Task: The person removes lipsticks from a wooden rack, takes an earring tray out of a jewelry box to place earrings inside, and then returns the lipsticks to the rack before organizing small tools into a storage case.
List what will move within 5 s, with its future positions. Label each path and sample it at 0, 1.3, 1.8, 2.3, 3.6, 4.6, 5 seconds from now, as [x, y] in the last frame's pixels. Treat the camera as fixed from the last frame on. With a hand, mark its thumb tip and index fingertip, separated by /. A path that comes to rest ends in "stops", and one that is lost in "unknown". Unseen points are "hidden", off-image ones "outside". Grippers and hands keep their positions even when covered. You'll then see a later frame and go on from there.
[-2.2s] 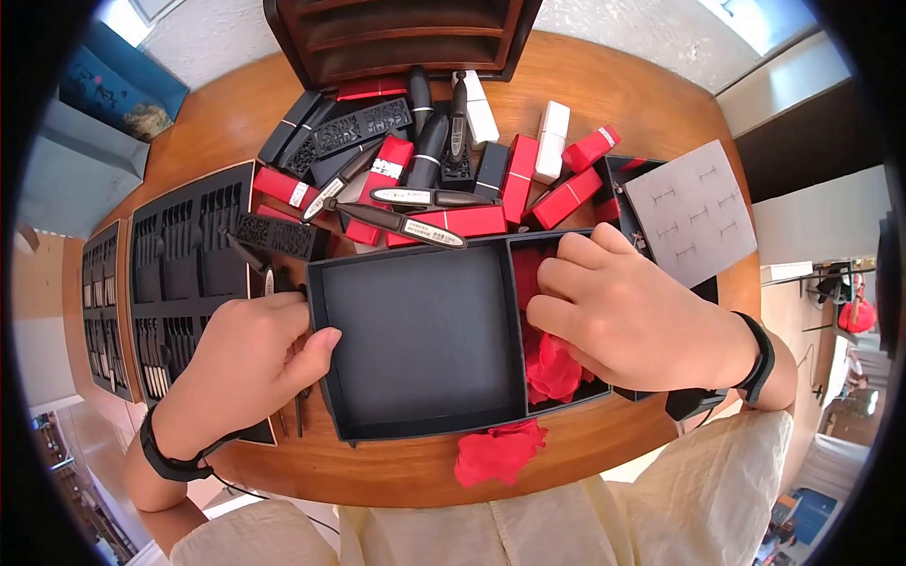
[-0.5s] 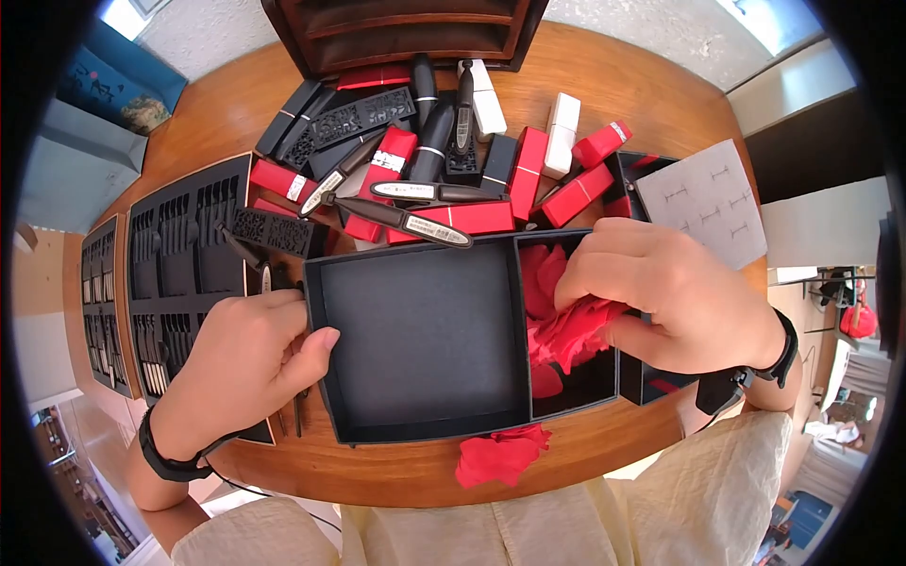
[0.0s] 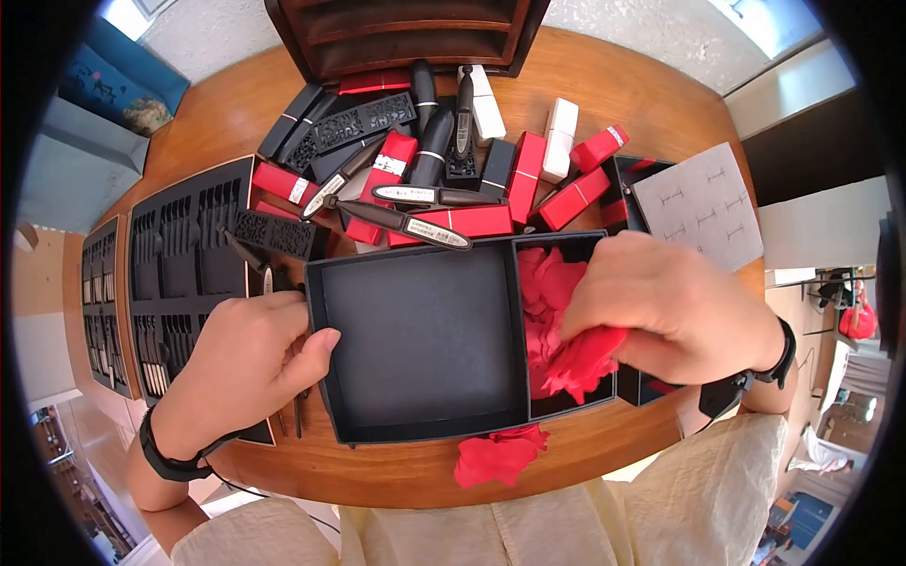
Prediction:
bunch of red fabric petals: [583, 359] [546, 442] [564, 440] stops
carved black lipstick: [364, 122] [364, 122] [364, 122] [364, 122] [364, 122] [356, 103] [380, 119]
left hand: [324, 340]/[295, 344] [323, 339]/[295, 341] [332, 341]/[294, 344] [331, 329]/[298, 329] [214, 243]/[216, 234] [317, 139]/[319, 80] [326, 162]/[330, 63]
right hand: [609, 346]/[586, 336] [596, 454]/[598, 439] [724, 189]/[730, 127] [724, 214]/[729, 126] [542, 267]/[523, 214] [388, 132]/[382, 70] [394, 152]/[378, 89]

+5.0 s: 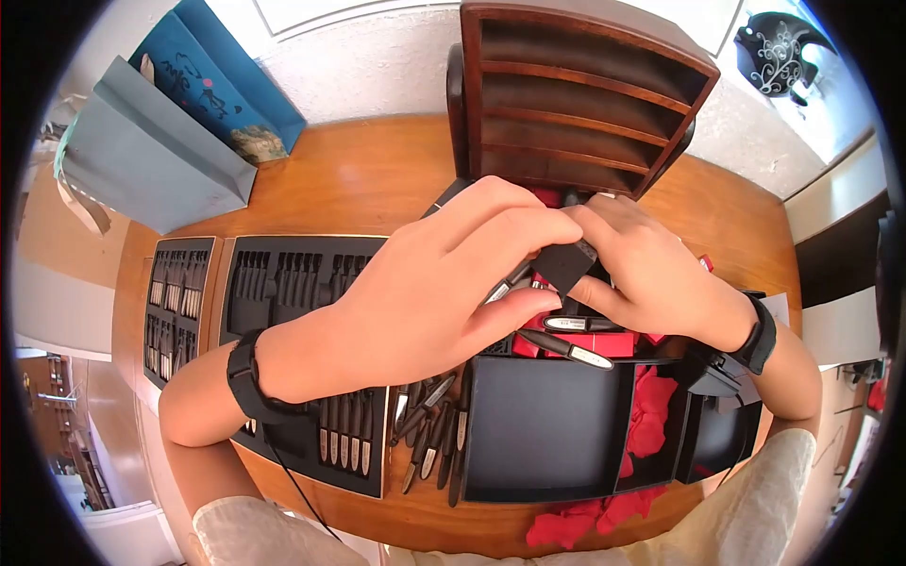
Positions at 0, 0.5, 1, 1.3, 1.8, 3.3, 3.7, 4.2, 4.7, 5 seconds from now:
carved black lipstick: [563, 262] [508, 171] [513, 50] [509, 48] stops
carved black lipstick: [455, 340] [455, 340] [455, 340] [455, 340] [455, 340] [535, 294] [642, 111] [571, 61] [531, 54] [532, 49]
left hand: [530, 299]/[565, 230] [459, 234]/[483, 176] [480, 96]/[533, 61] [479, 81]/[520, 45] [454, 151]/[493, 116] [472, 329]/[510, 292] [447, 249]/[460, 204] [455, 258]/[467, 225] [463, 254]/[464, 227] [476, 241]/[468, 218]
right hand: [562, 285]/[556, 226] [612, 237]/[605, 167] [632, 129]/[613, 101] [592, 143]/[590, 121] [596, 153]/[601, 141] [545, 346]/[544, 275] [652, 155]/[674, 91] [591, 108]/[587, 57] [540, 91]/[571, 71] [548, 66]/[566, 53]

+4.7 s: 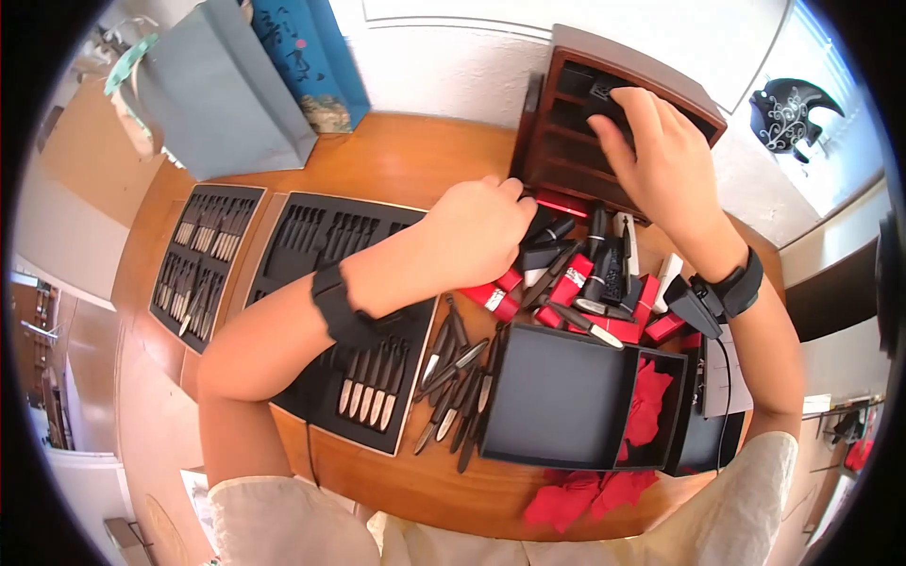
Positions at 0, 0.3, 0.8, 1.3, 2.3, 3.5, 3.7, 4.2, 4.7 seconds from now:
left hand: [508, 239]/[513, 217] [520, 230]/[515, 211] [524, 232]/[515, 210] [541, 236]/[518, 209] [536, 230]/[510, 209] stops
right hand: [597, 119]/[621, 110] [606, 103]/[621, 96] [609, 113]/[619, 95] [613, 123]/[622, 92] [616, 142]/[621, 91] [631, 152]/[628, 99] [637, 153]/[635, 90] [841, 296]/[849, 224] [733, 298]/[724, 281]

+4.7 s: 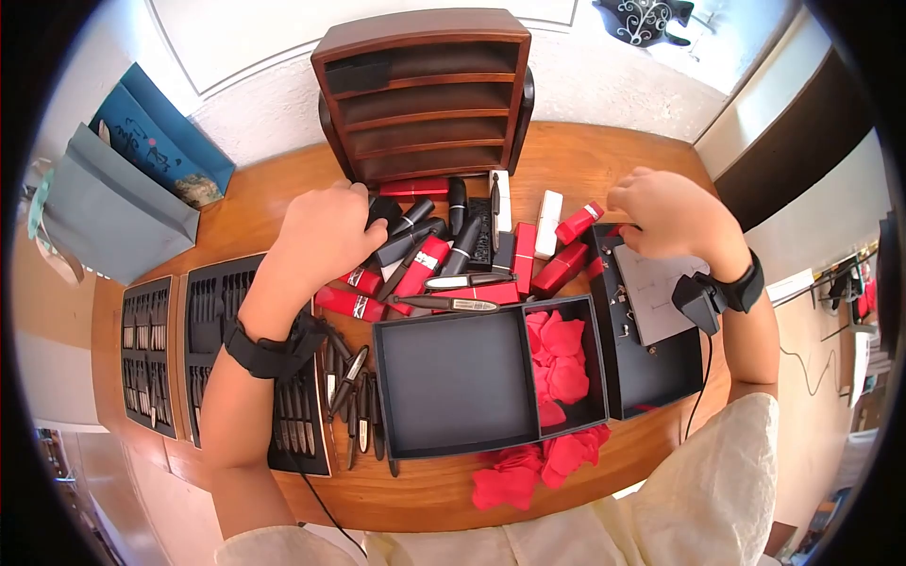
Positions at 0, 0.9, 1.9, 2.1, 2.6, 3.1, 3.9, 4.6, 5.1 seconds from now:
carved black lipstick: [382, 214] [383, 213] [382, 211] [383, 213] [381, 213] [381, 211] [383, 213] [363, 221] [370, 189]
black box lid with red ribbon: [650, 325] [647, 258] [670, 254] [670, 254] [654, 250] [656, 268] [674, 284] [671, 255] [671, 255]
grey earring tray: [661, 290] [653, 218] [675, 205] [675, 205] [667, 213] [666, 231] [680, 252] [693, 235] [693, 235]
left hand: [379, 223]/[350, 220] [380, 223]/[351, 219] [381, 225]/[349, 224] [381, 224]/[349, 222] [379, 225]/[349, 222] [377, 225]/[350, 219] [378, 224]/[349, 222] [364, 211]/[340, 220] [360, 172]/[377, 181]
right hand: [631, 213]/[614, 199] [618, 153]/[609, 147] [448, 104]/[460, 106] [573, 92]/[575, 91] [654, 163]/[658, 170] [621, 171]/[617, 173] [609, 195]/[612, 194] [478, 145]/[488, 140] [468, 165]/[468, 138]

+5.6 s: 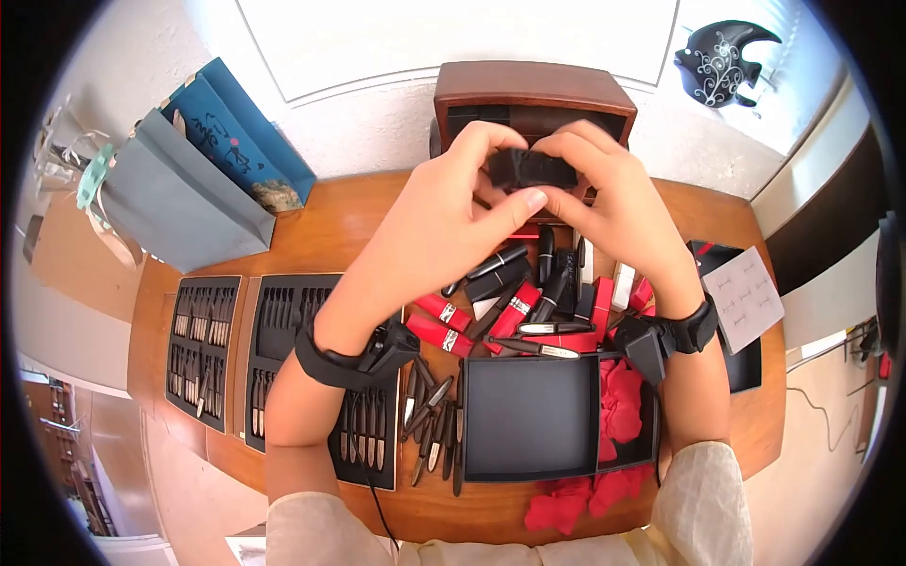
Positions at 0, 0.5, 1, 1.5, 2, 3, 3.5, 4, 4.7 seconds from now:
carved black lipstick: [531, 170] [532, 139] [539, 128] [521, 120] stops
square black lipstick with silver band: hidden hidden hidden hidden [453, 240] [475, 196] hidden hidden [479, 158]
left hand: [530, 195]/[519, 157] [509, 173]/[537, 129] [508, 156]/[509, 139] [514, 135]/[485, 136] [441, 258]/[418, 249] [460, 223]/[453, 196] [492, 179]/[486, 154] [468, 181]/[468, 153] [485, 295]/[468, 276]
right hand: [538, 196]/[538, 154] [548, 166]/[558, 122] [558, 148]/[568, 139] [553, 162]/[549, 128] [560, 159]/[551, 133] stops

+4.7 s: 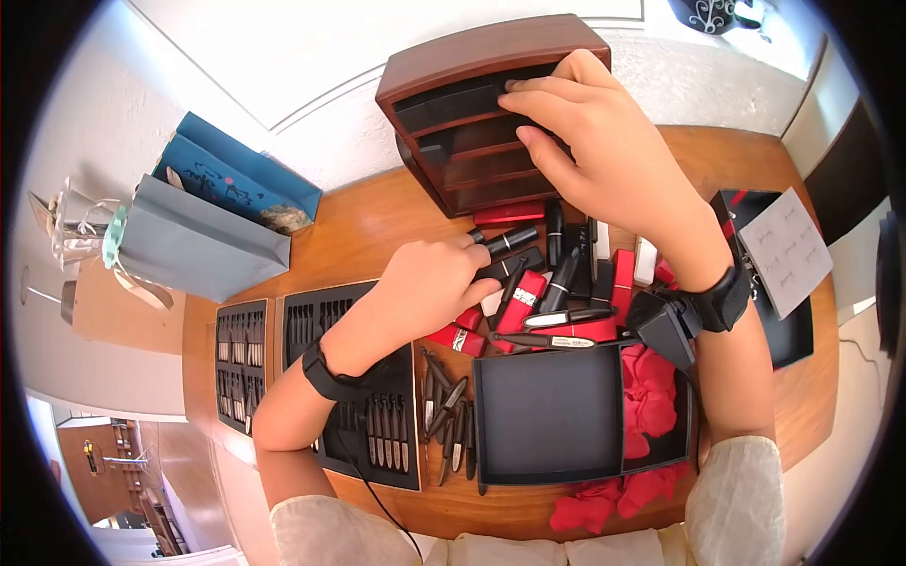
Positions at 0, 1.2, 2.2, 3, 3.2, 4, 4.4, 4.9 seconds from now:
square black lipstick with silver band: [507, 265] [461, 168] hidden hidden hidden [461, 145] stops
left hand: [491, 288]/[471, 271] [454, 218]/[456, 179] [485, 158]/[462, 124] [448, 173]/[471, 134] [444, 176]/[467, 135] [531, 257]/[575, 247] [579, 268]/[598, 265] [544, 291]/[568, 275]
right hand: [536, 130]/[515, 98] [535, 133]/[523, 109] [534, 131]/[528, 117] [536, 133]/[526, 113] [537, 132]/[514, 102] [536, 135]/[524, 114] stops

